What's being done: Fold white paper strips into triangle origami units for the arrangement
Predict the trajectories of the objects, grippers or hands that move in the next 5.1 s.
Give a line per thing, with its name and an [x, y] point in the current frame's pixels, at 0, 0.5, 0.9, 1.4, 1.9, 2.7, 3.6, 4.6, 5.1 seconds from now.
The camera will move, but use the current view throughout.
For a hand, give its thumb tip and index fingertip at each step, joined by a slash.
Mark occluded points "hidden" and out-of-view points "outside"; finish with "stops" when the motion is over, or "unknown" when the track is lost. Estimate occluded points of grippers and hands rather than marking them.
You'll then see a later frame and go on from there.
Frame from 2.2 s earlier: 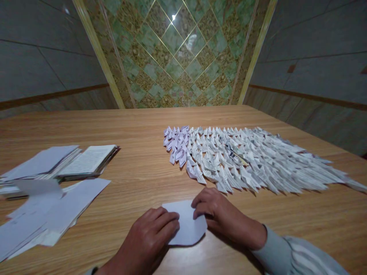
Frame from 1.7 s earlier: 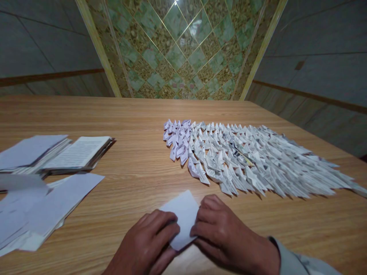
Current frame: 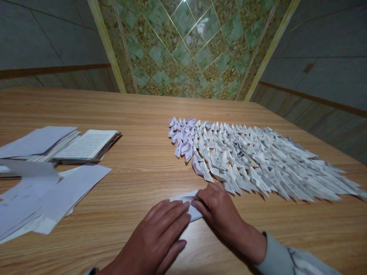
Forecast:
left hand: [179, 236]/[191, 219] [180, 245]/[196, 219] [181, 248]/[197, 216] [178, 248]/[195, 219] [173, 251]/[185, 223] [182, 219]/[186, 219] [175, 232]/[178, 228] [185, 228]/[185, 229] [181, 217]/[183, 222]
right hand: [193, 202]/[197, 207] [194, 200]/[197, 204] [195, 199]/[198, 205] [199, 208]/[190, 202] [200, 229]/[193, 218] [190, 209]/[194, 219] [200, 205]/[206, 218] [196, 223]/[198, 229] [204, 221]/[200, 225]

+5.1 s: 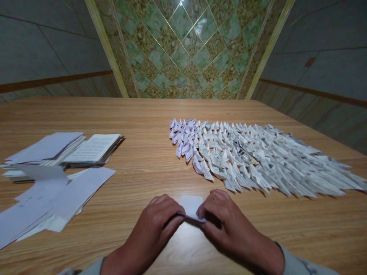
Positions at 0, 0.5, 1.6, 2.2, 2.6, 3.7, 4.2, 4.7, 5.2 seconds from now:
small white paper sheet: [191, 209] [191, 205] [193, 207] [194, 206] [193, 206] [192, 205] [187, 214] [183, 216] [182, 211]
left hand: [183, 214]/[185, 219] [182, 208]/[186, 189] [186, 207]/[189, 194] [180, 229]/[191, 219] [171, 223]/[183, 211] [184, 209]/[189, 208] [177, 219]/[184, 215] [175, 225]/[179, 230] [175, 218]/[170, 224]
right hand: [205, 218]/[201, 222] [203, 208]/[195, 192] [203, 211]/[198, 194] [201, 209]/[197, 195] [201, 208]/[197, 194] [196, 219]/[196, 201] [191, 225]/[194, 226] [187, 232]/[191, 232] [184, 225]/[189, 228]

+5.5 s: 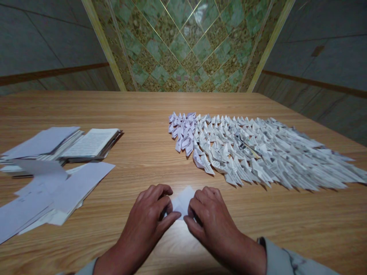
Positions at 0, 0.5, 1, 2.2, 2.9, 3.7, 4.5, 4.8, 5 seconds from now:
small white paper sheet: [182, 203] [182, 201] [184, 200] [191, 204] [187, 205] [189, 210] [186, 207] stops
left hand: [174, 211]/[169, 215] [184, 222]/[183, 224] [181, 214]/[182, 216] [184, 210]/[187, 212] [180, 228]/[192, 220] [178, 230]/[190, 223] [181, 228]/[192, 220] stops
right hand: [186, 217]/[190, 217] [189, 213]/[188, 214] [185, 212]/[190, 216] [202, 213]/[199, 216] [197, 212]/[198, 215] [201, 224]/[202, 225] [192, 206]/[197, 206] [190, 204]/[196, 203] [190, 199]/[196, 200]

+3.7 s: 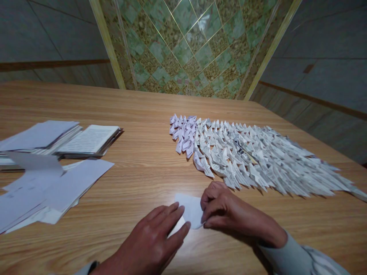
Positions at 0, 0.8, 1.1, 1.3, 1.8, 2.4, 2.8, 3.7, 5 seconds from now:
small white paper sheet: [189, 212] [186, 209] [185, 208] [185, 207] [184, 204] [183, 201] [185, 204] [187, 199] [186, 220]
left hand: [178, 231]/[189, 225] [181, 230]/[192, 222] [182, 230]/[191, 222] [182, 231]/[190, 221] [184, 234]/[188, 217] [185, 232]/[187, 217] [184, 234]/[188, 216] [178, 211]/[184, 207] [182, 216]/[183, 207]
right hand: [200, 226]/[201, 227] [191, 208]/[196, 208] [189, 207]/[195, 205] [189, 201]/[195, 202] [190, 222]/[189, 222] [191, 214]/[186, 212] [198, 204]/[196, 210] [193, 208]/[193, 217] [190, 210]/[184, 209]

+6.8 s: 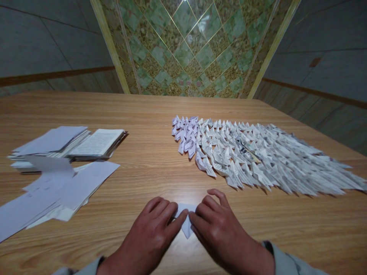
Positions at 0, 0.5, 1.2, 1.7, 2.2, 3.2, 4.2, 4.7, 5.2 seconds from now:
small white paper sheet: [186, 219] [188, 217] [188, 223] [190, 207] [190, 206] [189, 205] [192, 209] [190, 206] [191, 203]
left hand: [181, 222]/[188, 214] [162, 220]/[176, 211] [186, 215]/[181, 216] [182, 210]/[184, 217] [183, 207]/[182, 215] [187, 215]/[188, 216] [189, 212]/[189, 215] [185, 206]/[185, 210] [179, 201]/[183, 206]
right hand: [191, 219]/[190, 222] [197, 221]/[203, 226] [192, 225]/[191, 211] [193, 204]/[197, 214] [196, 207]/[200, 213] [193, 205]/[194, 209] [191, 210]/[189, 213] [192, 210]/[191, 209] [198, 201]/[198, 203]

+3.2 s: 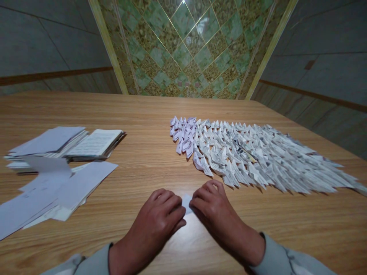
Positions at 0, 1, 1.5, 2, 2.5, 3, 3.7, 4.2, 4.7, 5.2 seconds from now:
small white paper sheet: [186, 204] [189, 207] [187, 205] [188, 201] [185, 201] [190, 193] [176, 194] [180, 201] [178, 194] [185, 202]
left hand: [184, 214]/[185, 215] [186, 210]/[186, 213] [182, 204]/[182, 209] [176, 200]/[180, 204] [174, 193]/[177, 201] [179, 205]/[185, 209] [181, 200]/[183, 202] [181, 202]/[180, 209] [182, 201]/[184, 204] [179, 211]/[185, 214]
right hand: [190, 204]/[191, 207] [188, 208]/[186, 211] [189, 208]/[188, 208] [195, 199]/[195, 202] [207, 185]/[203, 192] [195, 198]/[192, 201] [183, 208]/[172, 196] [183, 207]/[170, 203] [181, 208]/[171, 196] [193, 204]/[184, 200]

